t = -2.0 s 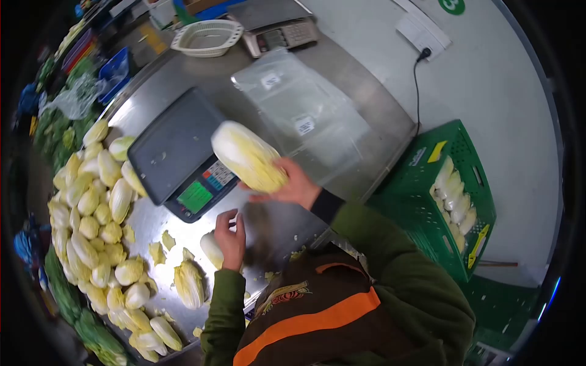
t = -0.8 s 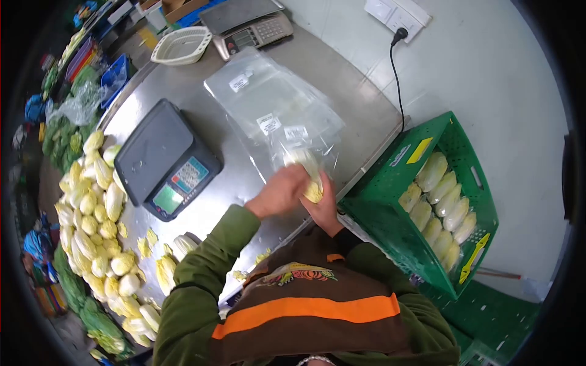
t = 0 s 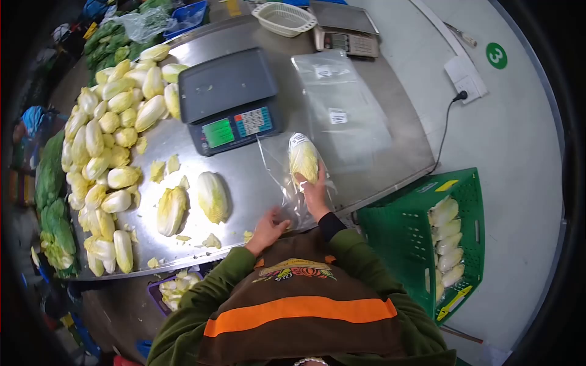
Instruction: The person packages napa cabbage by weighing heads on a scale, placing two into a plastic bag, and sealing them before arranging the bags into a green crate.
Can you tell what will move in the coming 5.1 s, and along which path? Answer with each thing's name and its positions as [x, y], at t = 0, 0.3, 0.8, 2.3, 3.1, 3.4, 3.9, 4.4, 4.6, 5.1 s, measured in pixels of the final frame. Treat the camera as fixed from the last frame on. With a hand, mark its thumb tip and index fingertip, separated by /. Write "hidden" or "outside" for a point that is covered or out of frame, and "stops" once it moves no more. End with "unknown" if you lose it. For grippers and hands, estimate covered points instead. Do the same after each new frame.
large pale napa cabbage: [303, 160] [278, 173] [289, 186] [278, 206] [278, 206] [278, 206] [278, 206] [279, 205] stops
clear labeled plastic bag: [297, 176] [262, 186] [280, 204] [276, 245] [283, 243] [283, 241] [287, 244] [277, 212] [275, 208] [282, 209]
left hand: [292, 221]/[284, 211] [291, 203]/[287, 185] [275, 232]/[256, 209] [253, 266]/[258, 269] [253, 266]/[259, 268] [253, 266]/[258, 266] [254, 261]/[254, 252] [250, 210]/[251, 220] [247, 205]/[250, 217] [255, 219]/[265, 210]
right hand: [297, 176]/[316, 161] [284, 189]/[291, 173] [278, 201]/[303, 183] [260, 275]/[262, 272] [263, 276]/[264, 274] [290, 284]/[288, 282] [328, 252]/[327, 246] [310, 209]/[316, 212] [315, 207]/[321, 209] [310, 216]/[307, 209]

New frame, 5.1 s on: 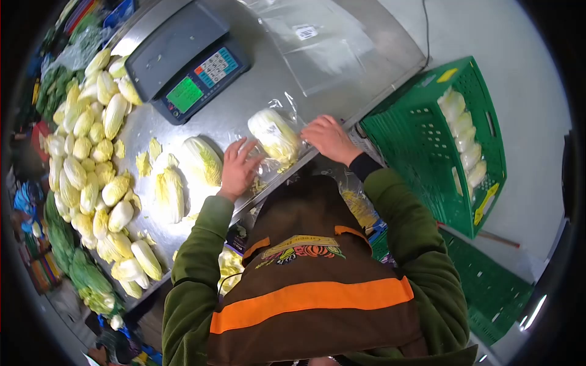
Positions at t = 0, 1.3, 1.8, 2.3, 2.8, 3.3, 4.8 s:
large pale napa cabbage: [274, 135] [445, 97] hidden hidden hidden hidden hidden
compact yellow napa cabbage: [202, 160] [202, 160] [199, 156] [236, 143] [177, 42] stops
long leafy napa cabbage: [169, 193] [169, 193] [169, 193] [169, 193] [163, 177] [182, 137] [347, 73]
clear labeled plastic bag: [276, 139] [445, 98] hidden hidden hidden hidden hidden
clear labeled plastic bag: [320, 51] [320, 51] [320, 51] [320, 51] [320, 51] [320, 51] [340, 44]
left hand: [254, 164]/[260, 151] [370, 137]/[371, 137] [216, 157]/[185, 168] [189, 199]/[156, 196] [154, 197]/[146, 188] [162, 137]/[177, 130] [358, 73]/[360, 69]
right hand: [311, 139]/[305, 134] [448, 94]/[438, 94] [456, 74]/[462, 65] [229, 125]/[221, 136] [159, 50]/[173, 29] [188, 145]/[173, 114] [351, 85]/[359, 71]

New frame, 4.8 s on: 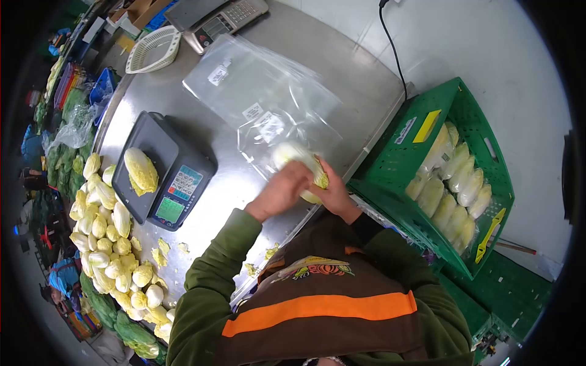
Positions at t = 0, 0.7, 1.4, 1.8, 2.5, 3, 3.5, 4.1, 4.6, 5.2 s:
compact yellow napa cabbage: [141, 171] [141, 171] [141, 171] [141, 171] [134, 169] [277, 206] [257, 246] [227, 238] [232, 239] [250, 252]
long leafy napa cabbage: [300, 169] [257, 187] [230, 203] [230, 198] [275, 208] stops
clear labeled plastic bag: [282, 144] [250, 184] [218, 223] [222, 218] [201, 232] [199, 220] [217, 231] [230, 233] [242, 235] [256, 236]
left hand: [306, 179]/[307, 174] [246, 222]/[223, 209] [228, 254]/[226, 250] [229, 251]/[229, 248] [216, 244]/[215, 240] [204, 229]/[208, 224] [240, 251]/[239, 246] [247, 270]/[246, 263] [244, 272]/[246, 265] [253, 292]/[252, 287]
right hand: [307, 183]/[316, 157] [253, 204]/[257, 187] [223, 218]/[230, 203] [224, 206]/[231, 200] [138, 193]/[134, 155] [293, 215]/[270, 201] [261, 247]/[252, 243] [236, 244]/[233, 240] [252, 245]/[248, 242] [245, 251]/[251, 237]

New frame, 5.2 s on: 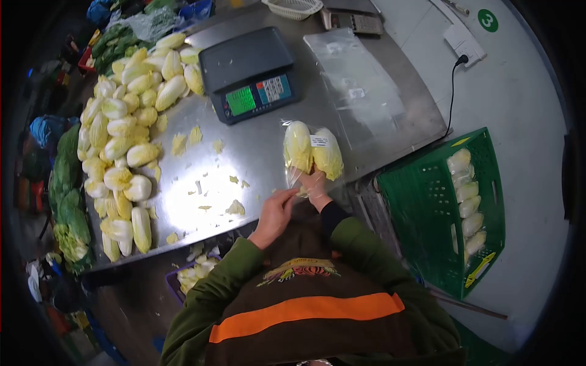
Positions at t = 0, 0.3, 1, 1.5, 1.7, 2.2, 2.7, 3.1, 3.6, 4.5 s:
compact yellow napa cabbage: [298, 147] [298, 147] [298, 147] [298, 147] [298, 147] [298, 147] [298, 147] [298, 147] [298, 147] [296, 174]
long leafy napa cabbage: [327, 153] [327, 153] [327, 153] [327, 153] [327, 153] [327, 153] [327, 153] [327, 153] [327, 153] [325, 169]
clear labeled plastic bag: [312, 159] [311, 182] [313, 188] [314, 190] [314, 190] [312, 190] [313, 187] [314, 192] [315, 191] [315, 175]
left hand: [293, 197]/[296, 190] [290, 227]/[281, 216] [289, 227]/[287, 235] [290, 232]/[289, 236] [291, 232]/[290, 234] [287, 229]/[286, 234] [288, 229]/[287, 232] [273, 222]/[271, 226] [288, 228]/[282, 232] [276, 176]/[276, 173]
right hand: [293, 168]/[303, 161] [319, 217]/[323, 202] [296, 239]/[299, 235] [298, 238]/[302, 234] [296, 237]/[299, 233] [297, 240]/[300, 235] [297, 238]/[300, 234] [383, 281]/[384, 277] [313, 249]/[315, 245] [370, 186]/[371, 183]

